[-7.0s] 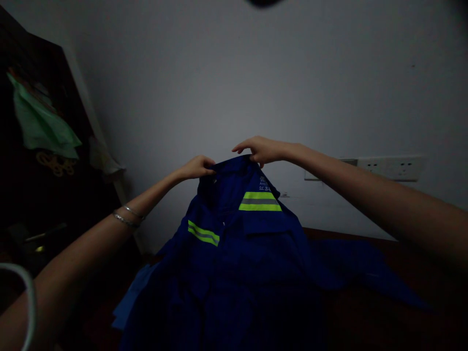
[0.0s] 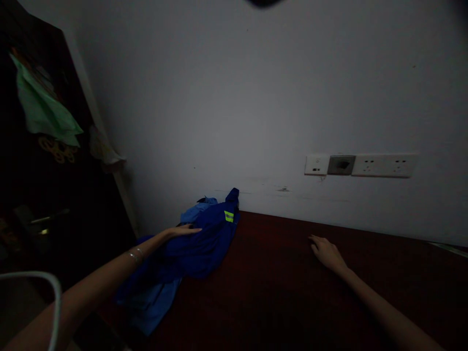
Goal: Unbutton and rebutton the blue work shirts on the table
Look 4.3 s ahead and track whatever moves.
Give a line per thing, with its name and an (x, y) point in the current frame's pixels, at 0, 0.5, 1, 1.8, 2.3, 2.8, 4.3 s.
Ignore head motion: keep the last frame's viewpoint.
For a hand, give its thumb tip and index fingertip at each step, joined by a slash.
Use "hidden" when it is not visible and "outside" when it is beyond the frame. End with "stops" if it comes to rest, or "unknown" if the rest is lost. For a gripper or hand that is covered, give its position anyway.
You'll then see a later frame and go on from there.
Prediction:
dark blue work jacket: (192, 248) (189, 243) (186, 236) (193, 249) stops
right hand: (313, 245)/(309, 238) (314, 245)/(309, 238) (314, 245)/(309, 238) (314, 247)/(309, 239) (336, 262)/(332, 248) (350, 293)/(354, 279) (361, 301)/(359, 286)

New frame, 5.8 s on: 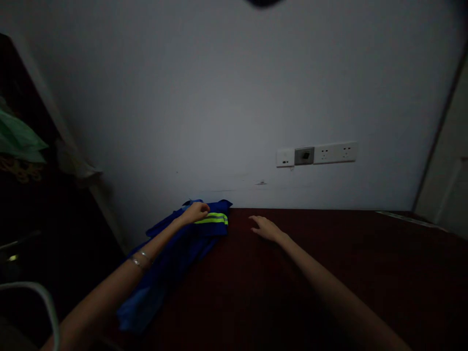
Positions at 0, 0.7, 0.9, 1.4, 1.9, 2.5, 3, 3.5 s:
dark blue work jacket: (186, 242) (186, 242) (186, 242) (178, 243) (190, 237) (181, 231) (171, 223) (159, 227)
left hand: (207, 213)/(210, 212) (184, 244)/(187, 228) (189, 237)/(190, 229) (197, 223)/(195, 217) (211, 209)/(207, 207) (195, 177)/(196, 179) (164, 164)/(167, 165) (144, 159)/(146, 160)
right hand: (253, 229)/(249, 218) (214, 240)/(207, 221) (214, 236)/(208, 221) (216, 237)/(210, 224) (216, 241)/(210, 226) (233, 203)/(231, 200) (225, 205)/(217, 199) (199, 230)/(194, 209)

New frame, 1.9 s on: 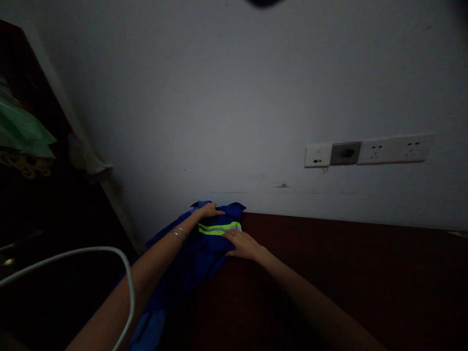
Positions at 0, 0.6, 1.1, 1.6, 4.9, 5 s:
dark blue work jacket: (197, 253) (186, 253) (172, 247) (159, 250) (228, 284) (217, 253)
left hand: (223, 214)/(218, 211) (204, 178)/(206, 180) (166, 162)/(169, 163) (139, 154)/(142, 157) (170, 88)/(173, 85) (200, 132)/(204, 131)
right hand: (228, 257)/(221, 237) (251, 211)/(247, 207) (241, 212)/(230, 204) (209, 244)/(203, 216) outside (333, 79)/(345, 88)

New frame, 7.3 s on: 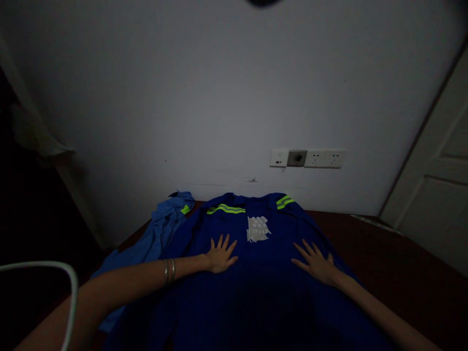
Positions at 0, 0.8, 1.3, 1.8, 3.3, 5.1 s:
light blue work shirt: (150, 244) (150, 244) (150, 244) (150, 244) (140, 262) (144, 249)
left hand: (238, 258)/(237, 241) (235, 266)/(237, 249) (203, 237)/(208, 237) (198, 239)/(204, 240) (150, 215)/(150, 212) unknown
right hand: (294, 260)/(294, 244) (301, 267)/(300, 250) (284, 244)/(279, 231) (358, 281)/(364, 286) (211, 221)/(215, 221) (186, 196)/(188, 188)

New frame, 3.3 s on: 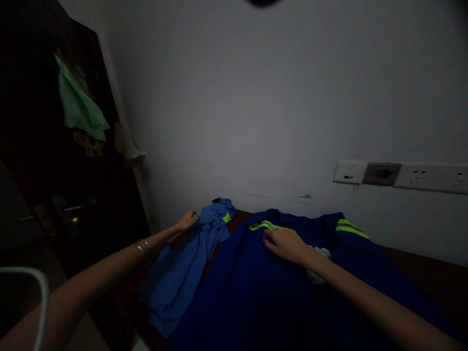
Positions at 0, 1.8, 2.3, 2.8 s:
light blue work shirt: (186, 263) (197, 239) (200, 218) (239, 187)
right hand: (265, 240)/(267, 240) (232, 205)/(234, 196) (233, 170)/(241, 171) (256, 128)/(265, 116)

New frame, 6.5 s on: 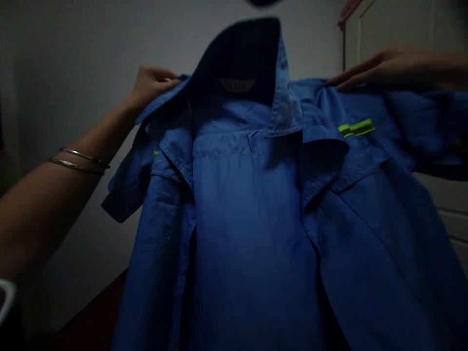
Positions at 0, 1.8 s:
light blue work shirt: (256, 205) (290, 291)
left hand: (183, 82)/(177, 82) (216, 215)/(217, 216)
right hand: (341, 90)/(331, 89) (298, 192)/(295, 189)

